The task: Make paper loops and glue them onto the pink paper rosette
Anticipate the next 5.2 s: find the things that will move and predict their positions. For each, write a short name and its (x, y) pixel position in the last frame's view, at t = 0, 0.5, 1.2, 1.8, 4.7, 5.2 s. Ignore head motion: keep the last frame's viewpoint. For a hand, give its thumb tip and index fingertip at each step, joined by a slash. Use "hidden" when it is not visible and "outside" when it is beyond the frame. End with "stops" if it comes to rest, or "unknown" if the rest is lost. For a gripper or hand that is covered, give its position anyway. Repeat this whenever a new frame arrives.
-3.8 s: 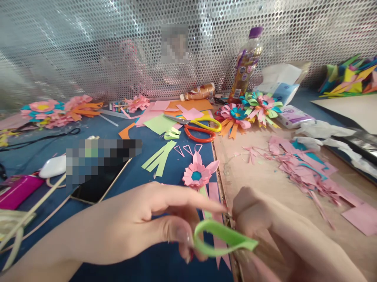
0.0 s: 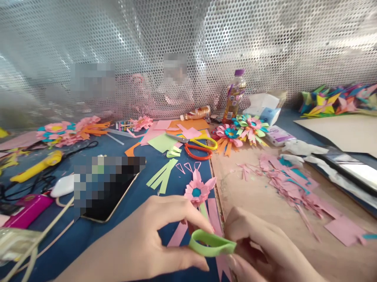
green paper loop: (211, 244) (209, 236) hidden hidden (141, 172) (141, 172)
left hand: (209, 268)/(211, 240) (198, 255)/(196, 205) (165, 191)/(168, 169) (167, 196)/(176, 169) (101, 138)/(98, 137) unknown
right hand: (225, 256)/(229, 266) (222, 236)/(237, 257) (157, 160)/(157, 156) (158, 151)/(161, 147) (188, 166)/(184, 171) (189, 165)/(185, 170)

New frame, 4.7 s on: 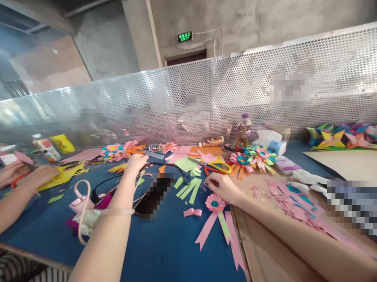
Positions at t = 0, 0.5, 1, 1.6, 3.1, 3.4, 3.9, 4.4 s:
yellow hot glue gun: (119, 168) hidden hidden (204, 148) (220, 151) (222, 157) (218, 158) (219, 159)
right hand: (210, 182)/(206, 185) (210, 181)/(207, 185) (211, 168)/(206, 168) (191, 153)/(187, 156) (212, 155)/(212, 160) (212, 159)/(211, 162) (209, 164)/(207, 162) (211, 164)/(209, 164)

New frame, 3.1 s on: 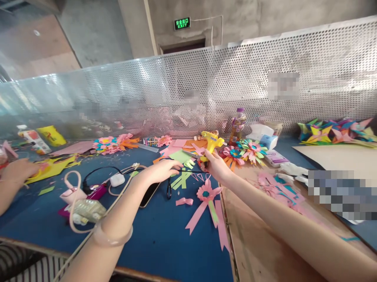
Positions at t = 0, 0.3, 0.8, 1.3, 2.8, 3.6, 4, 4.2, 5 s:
yellow hot glue gun: (211, 143) (212, 150) (209, 151) (210, 151) (204, 148) (206, 151) (204, 154) (203, 155) (203, 158)
green paper strip: (184, 181) (184, 181) (184, 181) (184, 181) (183, 157) (178, 152) (165, 146) stops
left hand: (176, 170)/(182, 168) (177, 169)/(176, 171) (184, 186)/(186, 170) (183, 185)/(186, 168) (186, 154)/(193, 166) (180, 151)/(182, 151) (169, 147)/(167, 147) stops
right hand: (204, 148)/(204, 153) (204, 152)/(203, 155) (201, 156)/(199, 155) (203, 157)/(201, 157) (195, 163)/(200, 161) (198, 158)/(200, 158) (195, 158)/(198, 166) (192, 161)/(194, 169) (195, 165)/(197, 172)

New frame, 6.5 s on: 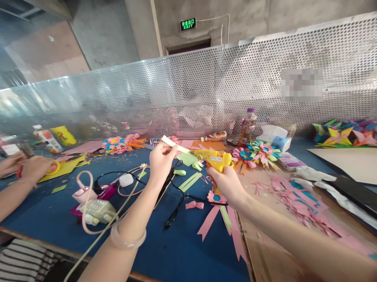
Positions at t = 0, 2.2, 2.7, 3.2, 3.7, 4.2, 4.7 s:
yellow hot glue gun: (217, 161) hidden hidden (137, 157) stops
green paper strip: (176, 145) (172, 139) (168, 143) (199, 162) (230, 191) (231, 186) (234, 189)
left hand: (178, 147)/(176, 147) (177, 143)/(171, 147) (172, 145)/(169, 146) (201, 162)/(201, 162) (236, 188)/(232, 185) (232, 183)/(232, 184) (234, 187)/(240, 182)

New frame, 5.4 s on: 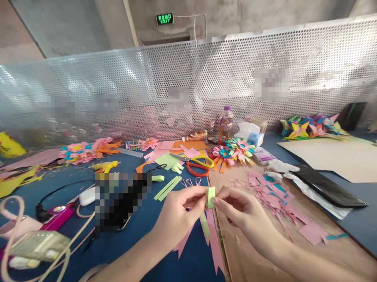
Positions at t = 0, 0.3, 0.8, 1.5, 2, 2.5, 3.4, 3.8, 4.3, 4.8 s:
green paper strip: (211, 197) (211, 197) (212, 196) (212, 196) (215, 201) (217, 207) (217, 210) stops
left hand: (210, 198)/(217, 190) (208, 198)/(216, 190) (211, 200)/(217, 193) (212, 201)/(219, 196) (214, 205)/(222, 199) (217, 214)/(225, 209) (220, 226)/(223, 212) stops
right hand: (212, 199)/(215, 209) (212, 201)/(216, 210) (213, 200)/(218, 212) (212, 201)/(219, 213) (219, 200)/(221, 202) (220, 203)/(225, 208) stops

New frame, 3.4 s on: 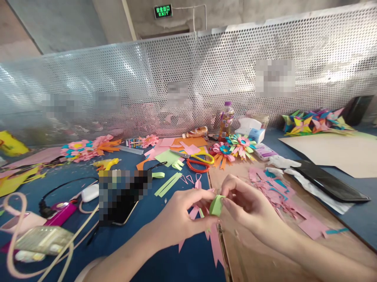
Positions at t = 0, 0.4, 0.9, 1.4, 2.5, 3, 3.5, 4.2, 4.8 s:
left hand: (219, 221)/(223, 208) (218, 221)/(222, 206) (217, 220)/(222, 207) (216, 221)/(222, 208) (218, 219)/(220, 207) (217, 218)/(220, 207) (216, 218)/(221, 206) (205, 203)/(216, 198) (208, 207)/(217, 205)
right hand: (221, 198)/(225, 203) (221, 198)/(226, 204) (221, 197)/(225, 203) (221, 199)/(225, 205) (220, 200)/(224, 205) (220, 200)/(224, 204) (228, 204)/(227, 200) stops

